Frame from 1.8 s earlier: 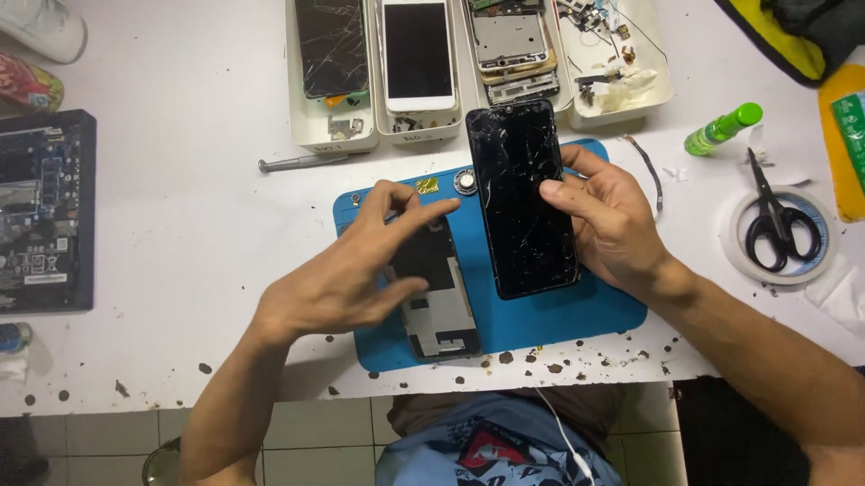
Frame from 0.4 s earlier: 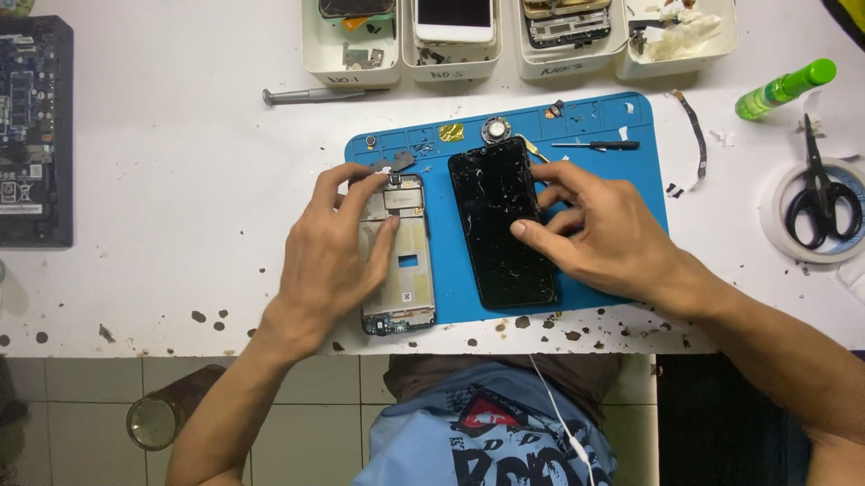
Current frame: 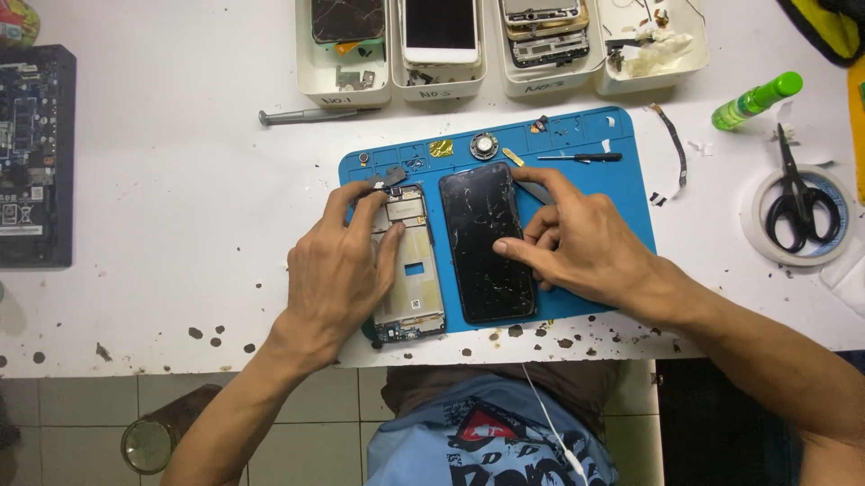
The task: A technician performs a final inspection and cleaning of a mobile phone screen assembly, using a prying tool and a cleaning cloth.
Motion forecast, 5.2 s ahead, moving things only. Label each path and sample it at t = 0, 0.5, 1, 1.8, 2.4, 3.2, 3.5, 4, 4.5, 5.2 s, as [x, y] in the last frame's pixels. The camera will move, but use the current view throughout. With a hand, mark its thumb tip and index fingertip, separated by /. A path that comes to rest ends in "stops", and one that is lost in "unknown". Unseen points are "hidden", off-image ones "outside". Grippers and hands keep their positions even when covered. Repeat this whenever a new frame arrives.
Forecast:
small green bottle: [755, 101] [755, 101] [755, 101] [755, 101] [746, 104] [509, 228] [516, 223] [514, 211] stops
left hand: [400, 229]/[379, 197] [391, 214]/[379, 211] [372, 145]/[369, 143] [471, 282]/[477, 217] [410, 183]/[409, 171] [473, 228]/[490, 207] [475, 214]/[493, 202] [463, 203]/[484, 176] [429, 167]/[458, 138] [418, 160]/[451, 141]
right hand: [499, 252]/[512, 174] [497, 256]/[512, 174] [644, 203]/[645, 169] [603, 238]/[607, 196] [707, 121]/[742, 80] [514, 244]/[487, 209] [515, 236]/[491, 199] [516, 225]/[493, 187] [525, 221]/[504, 194] [531, 216]/[496, 218]

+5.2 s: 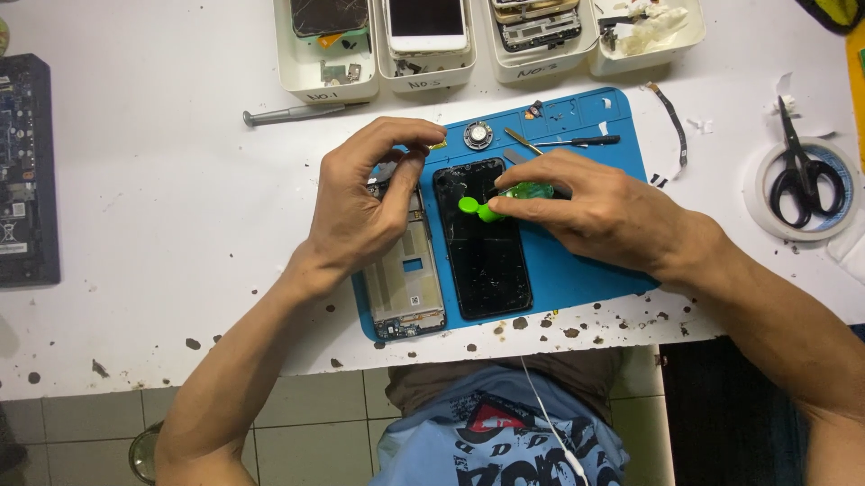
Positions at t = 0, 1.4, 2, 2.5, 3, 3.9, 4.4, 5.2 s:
small green bottle: [516, 200] [612, 96] [778, 27] [771, 29] stops
white cleaning cloth: [849, 254] [849, 254] [849, 254] [849, 254] [823, 247] [531, 147] [526, 149] [497, 218]
left hand: [412, 152]/[445, 130] [459, 186]/[448, 120] [410, 149]/[411, 147] [406, 168]/[391, 183] [427, 185]/[416, 184] [399, 181]/[438, 165] [416, 196]/[420, 183] [475, 296]/[447, 184]
right hand: [532, 204]/[495, 208] [577, 122]/[591, 70] [740, 61]/[781, 41] unknown

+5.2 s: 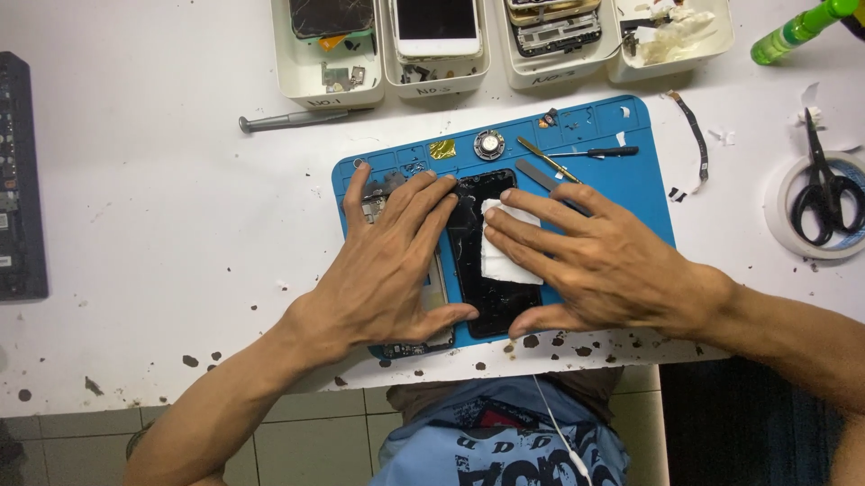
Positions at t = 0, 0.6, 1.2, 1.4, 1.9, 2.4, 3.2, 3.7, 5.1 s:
white cleaning cloth: [510, 243] [500, 235] [501, 224] [508, 225] [504, 225] [490, 215] [524, 210] [510, 244] [507, 221]
right hand: [514, 342]/[493, 231] [519, 243]/[496, 230] [514, 251]/[499, 227] [518, 245]/[515, 231] [523, 240]/[515, 229] [498, 219]/[504, 219] [537, 206]/[536, 194] [545, 253]/[513, 244] [540, 223]/[507, 218]

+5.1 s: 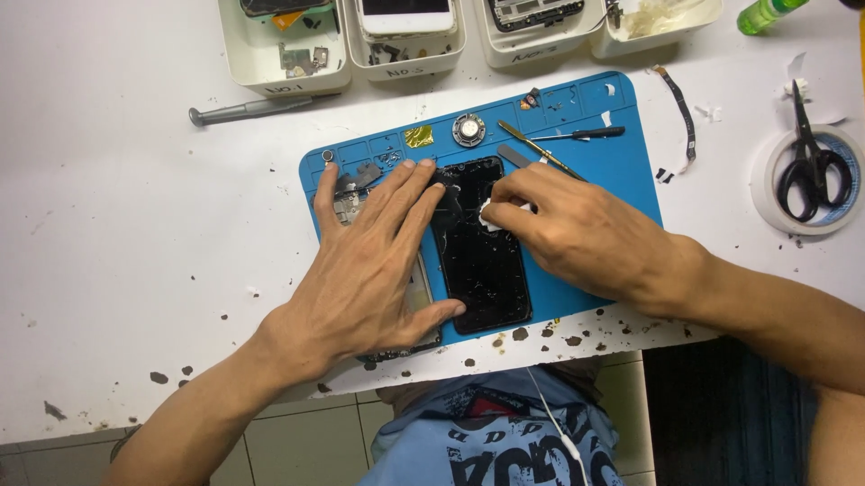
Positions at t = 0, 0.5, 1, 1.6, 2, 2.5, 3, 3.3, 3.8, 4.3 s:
cracked black phone screen: [481, 246] [481, 246] [481, 246] [481, 246] [481, 246] [481, 246] [481, 246] [483, 239] [464, 218] [468, 214]
white cleaning cloth: [491, 215] [492, 216] [483, 222] [475, 222] [464, 240] [458, 242] [661, 180] [696, 169] stops
left hand: [466, 305]/[439, 184] [464, 306]/[437, 185] [465, 306]/[437, 184] [464, 307]/[436, 186] [464, 308]/[436, 187] [463, 309]/[436, 187] [472, 305]/[453, 176] [475, 297]/[473, 194] [462, 246]/[452, 160] [456, 230]/[473, 186]
right hand: [525, 212]/[490, 208] [504, 222]/[493, 205] [502, 228]/[483, 211] [484, 223]/[477, 206] [489, 232]/[472, 224] [489, 245]/[466, 228] [636, 180]/[633, 139] [518, 263]/[508, 209] [498, 230]/[460, 176] [500, 209]/[477, 138]

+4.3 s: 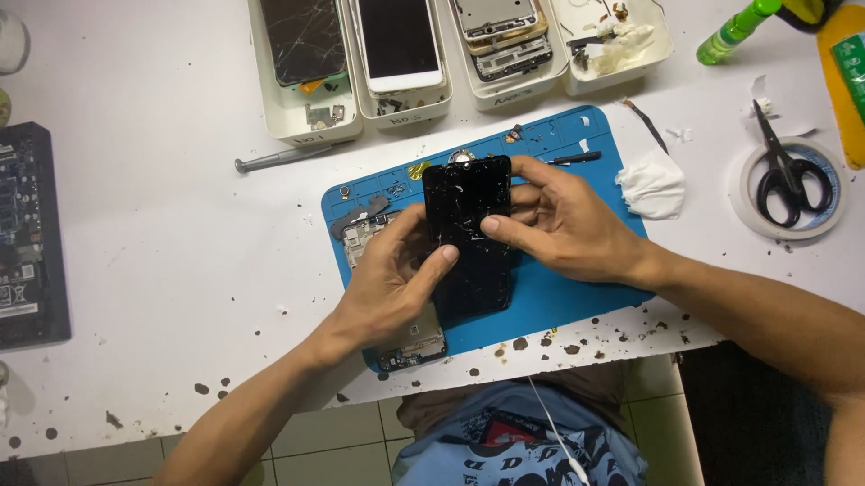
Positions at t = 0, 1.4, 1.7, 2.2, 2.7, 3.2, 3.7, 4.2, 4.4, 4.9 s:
brass prying tool: hidden [545, 192] [545, 195] [574, 164] [541, 128] [521, 150] [530, 145] [528, 148] [523, 153] [524, 154]
left hand: [452, 247]/[465, 209] [459, 236]/[455, 211] [459, 244]/[458, 213] [453, 240]/[460, 206] [453, 264]/[464, 213] stops
right hand: [491, 228]/[468, 170] [559, 230]/[562, 200] [554, 227]/[560, 207] [579, 178]/[588, 186] [506, 198]/[508, 154] [490, 208]/[505, 172] [491, 203]/[510, 168] [492, 202]/[511, 170] [490, 207]/[508, 173] [488, 205]/[506, 177]

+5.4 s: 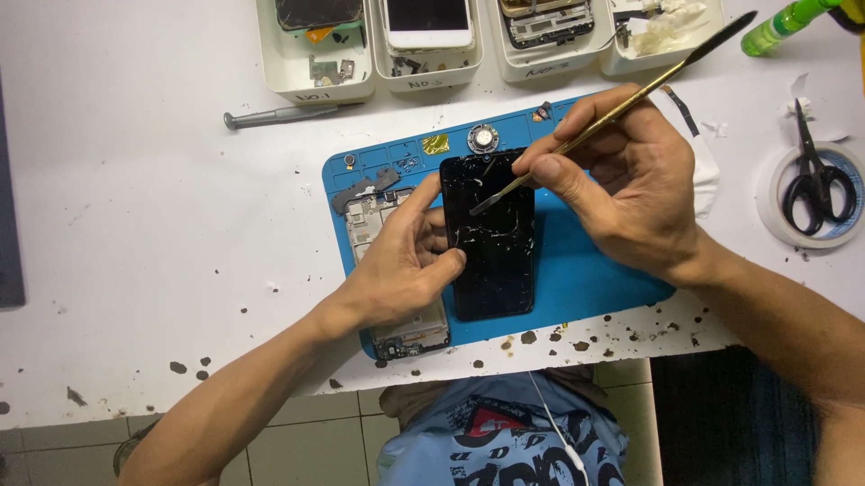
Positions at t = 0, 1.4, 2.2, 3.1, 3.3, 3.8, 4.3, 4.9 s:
brass prying tool: [611, 115] [555, 111] [514, 109] [466, 109] [476, 103] [470, 105] [480, 98] [603, 112]
right hand: [529, 170]/[553, 137] [496, 178]/[509, 145] [483, 173]/[470, 120] [454, 188]/[437, 148] [455, 179]/[437, 141] [458, 186]/[443, 149] [466, 176]/[444, 141] [541, 175]/[554, 145]

